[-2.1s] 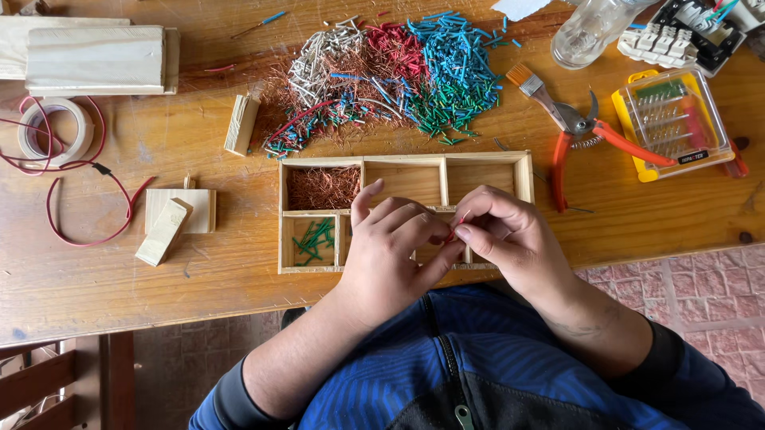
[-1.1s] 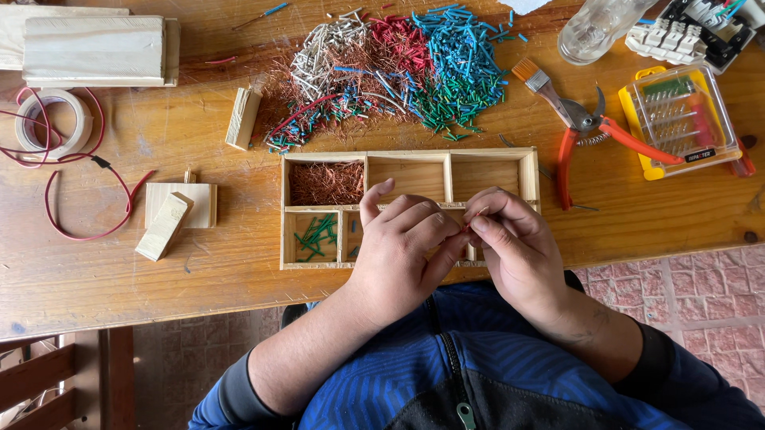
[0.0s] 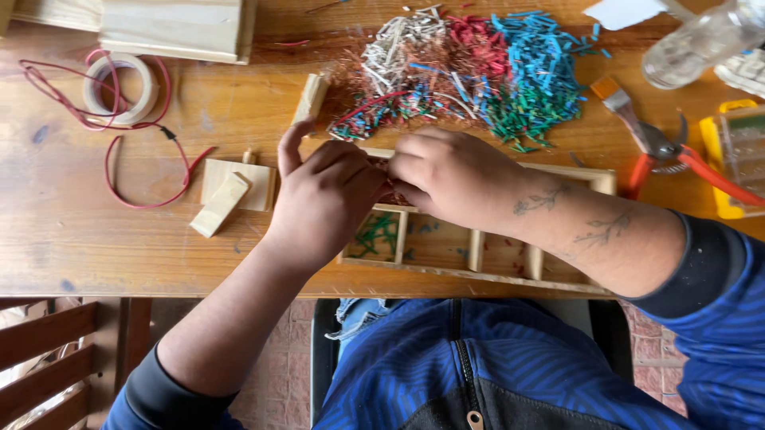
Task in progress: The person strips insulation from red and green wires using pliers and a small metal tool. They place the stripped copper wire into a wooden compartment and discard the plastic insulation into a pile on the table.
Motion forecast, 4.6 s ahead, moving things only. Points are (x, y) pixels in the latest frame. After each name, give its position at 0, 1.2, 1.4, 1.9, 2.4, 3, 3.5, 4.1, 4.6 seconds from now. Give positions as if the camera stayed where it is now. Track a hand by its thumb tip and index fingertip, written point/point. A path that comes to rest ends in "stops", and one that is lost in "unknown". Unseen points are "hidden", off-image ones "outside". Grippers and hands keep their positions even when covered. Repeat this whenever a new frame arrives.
left hand: (393, 176)/(374, 180) (385, 163)/(380, 183) (391, 173)/(392, 182) (389, 172)/(393, 181) (369, 177)/(383, 184) (373, 159)/(370, 177) (369, 157)/(376, 166) (385, 176)/(386, 185) (380, 180)/(388, 187)
right hand: (398, 182)/(405, 178) (391, 198)/(393, 195) (398, 198)/(402, 196) (401, 195)/(411, 195) (396, 195)/(410, 193) (386, 195)/(398, 188) (395, 185)/(402, 182) (395, 199)/(407, 193) (395, 198)/(415, 197)

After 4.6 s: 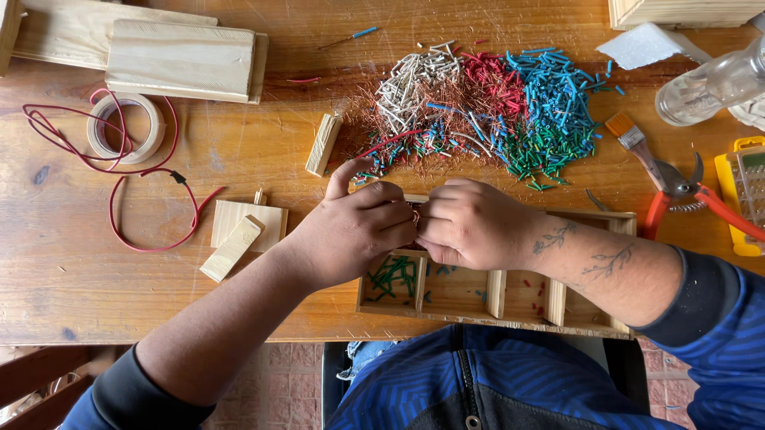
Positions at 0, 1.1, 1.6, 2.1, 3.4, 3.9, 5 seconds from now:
left hand: (400, 224)/(408, 231) (388, 225)/(401, 231) (364, 211)/(369, 218) (395, 215)/(383, 206) (409, 218)/(394, 216) (414, 219)/(406, 217) (418, 208)/(411, 210)
right hand: (416, 243)/(435, 240) (420, 243)/(441, 240) (451, 210)/(480, 221) (429, 230)/(441, 222) (449, 215)/(450, 213) (460, 214)/(448, 202) (633, 219)/(620, 205)

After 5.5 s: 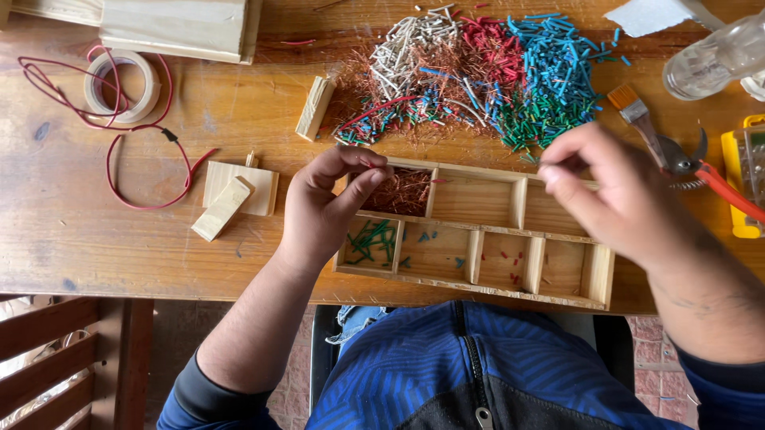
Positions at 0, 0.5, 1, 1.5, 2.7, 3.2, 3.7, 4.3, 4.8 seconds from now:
small metal tweezers: (544, 164) (441, 173) (459, 175) (447, 161) (413, 175) (415, 180) (416, 178) (427, 168) (418, 182)
short red wire piece: (385, 168) (408, 199) (415, 177) (399, 178) (395, 179) (397, 181) (398, 181) (393, 182) (387, 175)
left hand: (382, 174)/(379, 166) (411, 205)/(415, 193) (414, 199)/(408, 174) (399, 184)/(392, 179) (392, 185)/(387, 180) (394, 187)/(389, 182) (396, 188)/(389, 182) (391, 188)/(383, 183) (385, 183)/(380, 179)
right hand: (548, 177)/(548, 163) (430, 206)/(416, 196) (427, 197)/(431, 186) (432, 166)/(430, 158) (437, 178)/(433, 179) (429, 182)/(427, 186) (438, 182)/(423, 179) (448, 173)/(436, 167) (433, 183)/(427, 188)

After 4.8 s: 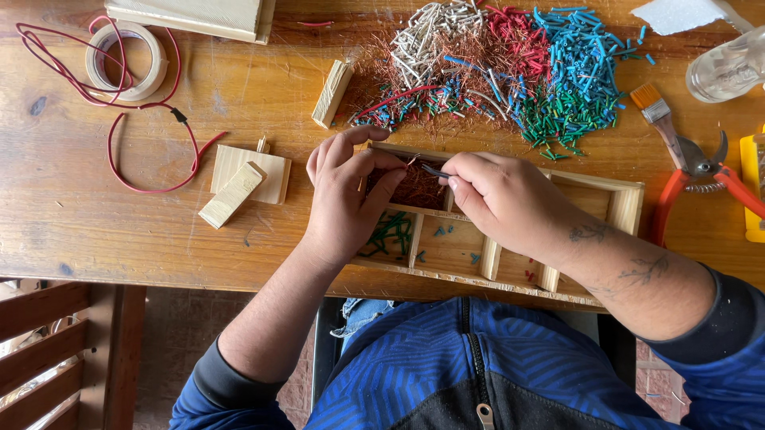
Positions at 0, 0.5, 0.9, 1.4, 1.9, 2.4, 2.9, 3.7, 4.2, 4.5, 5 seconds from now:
small metal tweezers: (440, 173) (428, 172) (437, 152) (430, 174) (435, 182) (434, 179) (427, 180) (430, 176) (430, 177) (430, 178) (421, 176)
right hand: (454, 175)/(447, 179) (438, 171)/(434, 179) (456, 157)/(450, 160) (444, 178)/(442, 173) (448, 186)/(445, 182) (441, 177)/(447, 181) (439, 174)/(445, 185) (440, 174)/(453, 185) (439, 179)/(449, 189) (438, 175)/(452, 189) (430, 170)/(447, 185)

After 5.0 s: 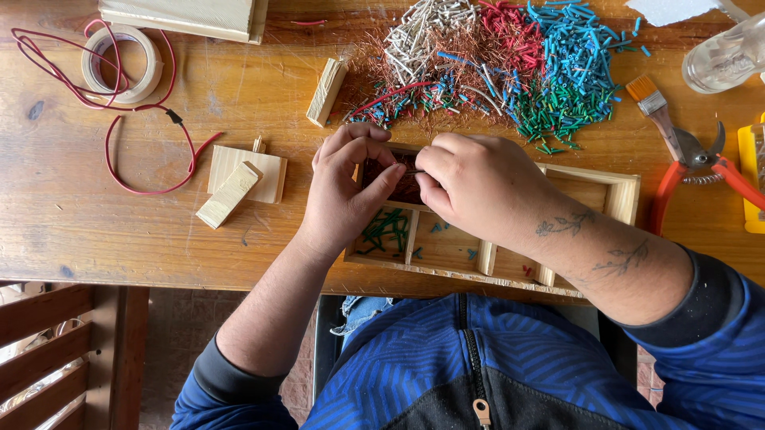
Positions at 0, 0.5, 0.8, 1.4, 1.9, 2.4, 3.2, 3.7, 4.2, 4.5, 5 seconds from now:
small metal tweezers: (417, 172) (422, 174) (421, 171) (422, 175) (422, 178) (442, 186) (548, 167) (539, 171) (536, 165) (465, 173) (437, 165)
short red wire piece: hidden hidden hidden hidden hidden hidden (455, 170) (455, 170) (460, 161) (418, 156) (408, 158)
left hand: (404, 166)/(392, 166) (398, 160)/(391, 160) (400, 162)/(391, 163) (406, 167)/(395, 167) (392, 157)/(387, 161) (410, 173)/(399, 179) (521, 245)/(521, 237) (454, 174)/(452, 167) (463, 161)/(455, 160) (411, 163)/(409, 158) (404, 165)/(404, 162)
right hand: (426, 166)/(443, 181) (434, 168)/(448, 184) (433, 167)/(447, 182) (427, 169)/(442, 184) (436, 173)/(442, 182) (450, 191)/(445, 180) (550, 172)/(541, 161) (539, 176)/(531, 164) (537, 176)/(529, 154) (477, 181)/(461, 174) (440, 175)/(432, 166)

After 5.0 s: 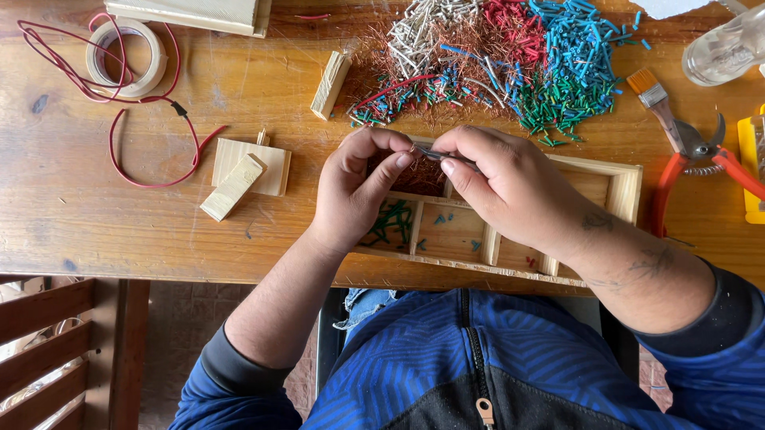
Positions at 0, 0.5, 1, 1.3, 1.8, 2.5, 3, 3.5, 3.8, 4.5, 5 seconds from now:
small metal tweezers: (442, 155) (443, 159) (437, 160) (429, 153) (432, 155) (436, 157) (437, 152) (441, 162) (440, 158) (420, 145) (421, 145)
short red wire piece: (412, 149) (418, 154) (428, 156) (425, 156) (427, 156) (428, 158) (424, 155) (424, 160) (417, 155) (412, 148) (408, 144)
left hand: (409, 155)/(409, 153) (415, 159)/(411, 159) (429, 163)/(421, 160) (431, 160)/(411, 158) (432, 161)/(416, 158) (432, 165)/(415, 163) (426, 163)/(412, 157) (426, 165)/(412, 157) (416, 156)/(411, 154) (411, 149)/(411, 151) (409, 149)/(409, 152)
right hand: (445, 165)/(437, 156) (441, 166)/(433, 159) (447, 160)/(436, 155) (449, 157)/(434, 155) (446, 155)/(437, 159) (449, 153)/(442, 163) (451, 153)/(448, 157) (445, 167)/(437, 161) (449, 161)/(440, 159) (431, 162)/(451, 178) (432, 165)/(440, 184)

